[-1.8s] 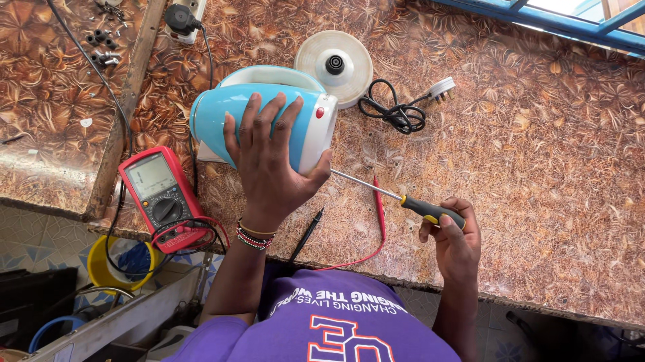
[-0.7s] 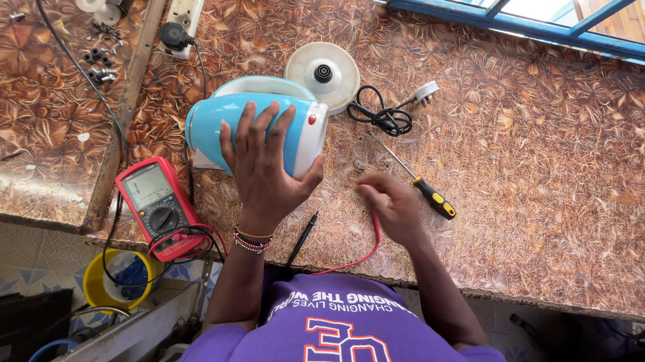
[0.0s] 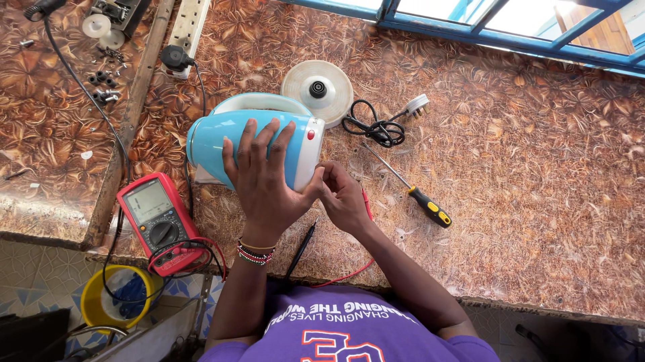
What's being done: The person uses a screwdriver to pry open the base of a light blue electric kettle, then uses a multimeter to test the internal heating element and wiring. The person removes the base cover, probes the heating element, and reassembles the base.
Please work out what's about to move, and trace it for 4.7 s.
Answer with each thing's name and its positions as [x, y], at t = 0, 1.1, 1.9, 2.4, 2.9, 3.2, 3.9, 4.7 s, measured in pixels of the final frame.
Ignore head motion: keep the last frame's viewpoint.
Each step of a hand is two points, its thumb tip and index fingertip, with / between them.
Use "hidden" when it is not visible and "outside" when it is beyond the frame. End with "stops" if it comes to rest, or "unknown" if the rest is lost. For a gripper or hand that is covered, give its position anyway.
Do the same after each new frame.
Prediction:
light blue electric kettle: [247, 147] [246, 153] [245, 151] [247, 148] [248, 148] [250, 146] [251, 147] [263, 146]
white round kettle bottom cover: [309, 154] [307, 160] [307, 161] [310, 172] [313, 176] [322, 177] [347, 174] [353, 201]
left hand: [321, 168]/[292, 124] [320, 176]/[287, 135] [320, 181]/[288, 136] [304, 177]/[294, 142] [297, 172]/[288, 138] [304, 168]/[288, 136] [295, 170]/[283, 139] [341, 204]/[347, 177]
right hand: [314, 178]/[314, 176] [312, 185]/[319, 190] [340, 182]/[347, 178] [285, 236]/[328, 134] [286, 219]/[318, 138] [299, 224]/[335, 139] [371, 180]/[383, 141] [380, 208]/[377, 173]

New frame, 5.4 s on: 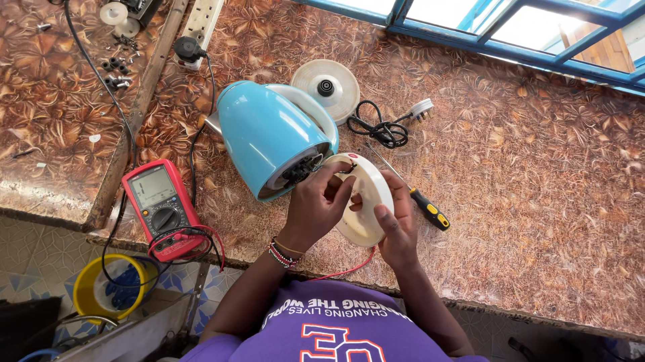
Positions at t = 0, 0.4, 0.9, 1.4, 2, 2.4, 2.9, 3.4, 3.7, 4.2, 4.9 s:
white round kettle bottom cover: [363, 200] [363, 200] [371, 190] [472, 179] [458, 181] [450, 181] stops
black multimeter probe: [301, 240] [301, 240] [301, 240] [301, 240] [301, 240] [307, 233] [310, 225] [306, 228] [305, 228] [302, 226] [288, 224]
red multimeter probe: [380, 200] [380, 200] [380, 200] [380, 200] [380, 200] [358, 174] [334, 173] [295, 167] [278, 179] [279, 191] [276, 194]
left hand: [353, 179]/[351, 168] [355, 174]/[343, 172] [357, 180]/[354, 173] [302, 227]/[309, 220] [301, 228]/[303, 217] [310, 239]/[311, 208] [315, 220]/[319, 214] [312, 224]/[316, 217] [311, 224]/[317, 215] [308, 212]/[312, 186] [293, 207]/[301, 185]
right hand: [382, 205]/[382, 171] [374, 206]/[376, 172] [404, 195]/[403, 170] [516, 196]/[503, 179] [487, 196]/[505, 189] [362, 222]/[372, 197] [374, 225]/[372, 205] [344, 217]/[334, 188] [333, 212]/[322, 186] [332, 211]/[323, 185] [328, 214]/[319, 187]

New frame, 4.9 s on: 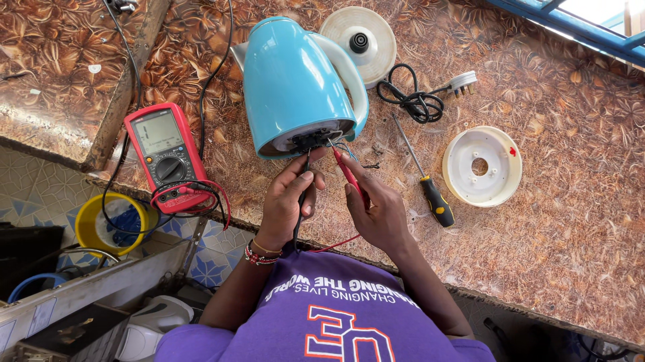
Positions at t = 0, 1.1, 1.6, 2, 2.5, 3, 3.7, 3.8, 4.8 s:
red multimeter probe: [350, 177] [346, 174] [343, 174] [341, 175] [340, 166] [340, 163] [341, 162] [341, 162] [358, 178]
right hand: [349, 186]/[344, 156] [346, 184]/[338, 153] [344, 182]/[336, 152] [343, 183]/[335, 154] [352, 180]/[337, 151] [353, 179]/[339, 152] [354, 181]/[339, 152] [355, 181]/[340, 152] [362, 189]/[355, 163]

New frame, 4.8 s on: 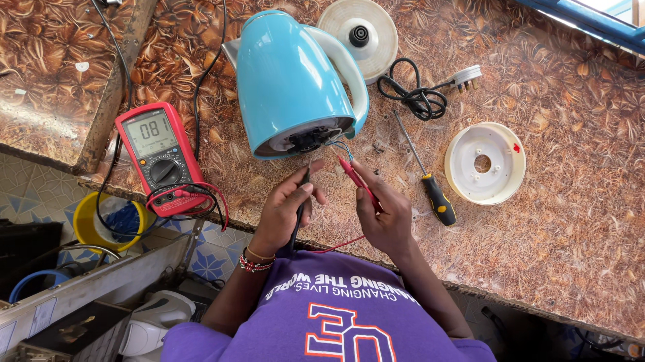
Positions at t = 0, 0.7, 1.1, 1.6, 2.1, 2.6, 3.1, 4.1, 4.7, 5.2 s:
light blue electric kettle: [290, 83] [290, 83] [290, 83] [290, 83] [290, 83] [290, 83] [290, 83] [290, 83] [295, 87] [295, 149]
black multimeter probe: [301, 201] [300, 199] [293, 198] [292, 199] [291, 199] [295, 189] [281, 197] [278, 195] [203, 57] [204, 113]
red multimeter probe: [359, 183] [356, 186] [355, 182] [350, 179] [348, 182] [350, 182] [344, 187] [382, 170] [359, 136] [381, 187]
left hand: [310, 186]/[321, 160] [306, 179]/[309, 149] [298, 179]/[304, 151] [297, 181]/[303, 152] [298, 179]/[304, 150] [304, 177]/[307, 153] [267, 172]/[288, 151] [278, 178]/[295, 165] [218, 47]/[224, 23] [232, 106]/[251, 93]
right hand: [363, 191]/[355, 164] [358, 192]/[350, 171] [351, 184]/[350, 158] [350, 185]/[346, 161] [350, 189]/[347, 164] [351, 189]/[347, 166] [343, 192]/[339, 176] [368, 170]/[367, 142] [341, 148]/[348, 119] [352, 196]/[356, 160]

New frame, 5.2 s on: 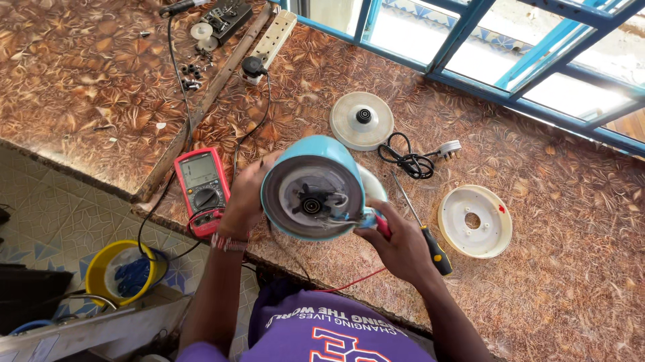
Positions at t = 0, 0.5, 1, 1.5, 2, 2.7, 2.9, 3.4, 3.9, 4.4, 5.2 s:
light blue electric kettle: [314, 188] [339, 171] [355, 163] [361, 161] [331, 161] [356, 173] stops
black multimeter probe: [252, 158] [248, 206] [257, 231] [260, 234] [233, 198] [304, 194] [299, 187] [305, 198] [309, 209] [313, 211] [309, 218]
red multimeter probe: [382, 225] [419, 213] [419, 218] [395, 237] [370, 228] [430, 227] [451, 224] [478, 272] [475, 262] [426, 248] [420, 248]
left hand: [271, 156]/[284, 151] [239, 199]/[260, 166] [257, 211]/[277, 188] [269, 219]/[256, 188] [248, 193]/[264, 183] [335, 185]/[343, 175] [328, 178]/[336, 167] [335, 189]/[343, 180] [343, 199]/[349, 190] [347, 200]/[353, 191] [343, 205]/[351, 194]
right hand: [358, 231]/[362, 202] [394, 205]/[388, 195] [398, 208]/[399, 199] [366, 231]/[387, 231] [352, 227]/[367, 209] [425, 234]/[409, 209] [453, 229]/[431, 202] [503, 284]/[486, 259] [487, 272]/[453, 235] [403, 239]/[397, 219] [400, 236]/[398, 218]

